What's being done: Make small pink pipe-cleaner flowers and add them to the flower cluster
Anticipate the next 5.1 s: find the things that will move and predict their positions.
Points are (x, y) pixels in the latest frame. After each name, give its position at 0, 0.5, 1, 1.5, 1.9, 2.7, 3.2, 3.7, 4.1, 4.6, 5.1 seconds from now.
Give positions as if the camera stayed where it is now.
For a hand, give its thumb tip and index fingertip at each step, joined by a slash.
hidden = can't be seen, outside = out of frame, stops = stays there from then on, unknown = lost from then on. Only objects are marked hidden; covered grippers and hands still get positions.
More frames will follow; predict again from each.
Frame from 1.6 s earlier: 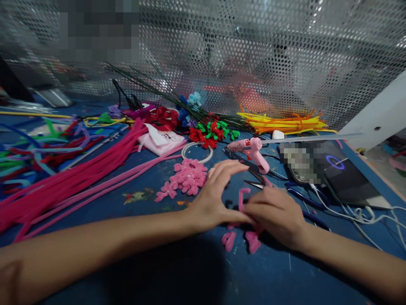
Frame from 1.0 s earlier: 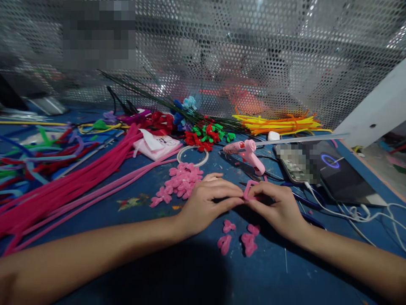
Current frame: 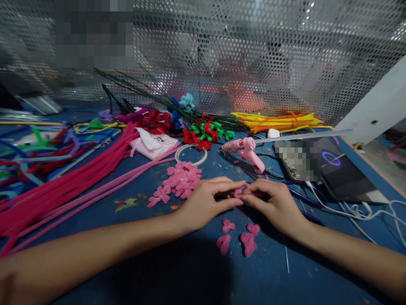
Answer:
pink pipe cleaner: (241, 194) (246, 193) (244, 195) (240, 197) (241, 208) (242, 207) (247, 206) (242, 197) (241, 199) (242, 208) (242, 212)
left hand: (242, 197)/(248, 186) (238, 194)/(246, 192) (239, 191)/(241, 194) (240, 195)/(236, 204) (242, 200)/(237, 211) (240, 199)/(232, 209) (242, 200)/(234, 212) (241, 195)/(240, 198) (240, 201)/(241, 201) (239, 206)/(241, 206) (237, 210)/(238, 217)
right hand: (242, 197)/(242, 199) (244, 193)/(246, 193) (244, 194)/(243, 197) (245, 202)/(241, 201) (248, 213)/(242, 215) (244, 212)/(243, 213) (249, 225)/(246, 218) (243, 205)/(247, 213) (243, 208)/(246, 219) (243, 214)/(241, 222) (241, 217)/(240, 223)

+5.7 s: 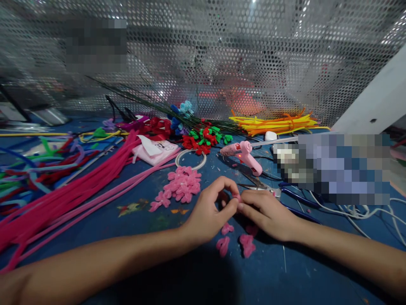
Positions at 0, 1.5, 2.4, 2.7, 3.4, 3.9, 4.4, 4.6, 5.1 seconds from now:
pink pipe cleaner: (239, 202) (238, 206) (238, 209) (255, 207) (264, 212) (264, 212) (268, 209) (268, 214) (265, 194)
black tablet: (336, 170) (336, 170) (336, 170) (336, 170) (324, 171) (317, 172) stops
left hand: (236, 200)/(236, 198) (239, 201)/(236, 199) (241, 208)/(231, 204) (239, 198)/(230, 195) (244, 201)/(235, 199) (243, 200)/(235, 198) (243, 200)/(237, 197) (241, 197)/(236, 194) (269, 193)/(263, 187)
right hand: (236, 205)/(243, 217) (233, 211)/(241, 215) (236, 208)/(236, 218) (277, 200)/(277, 176) unknown

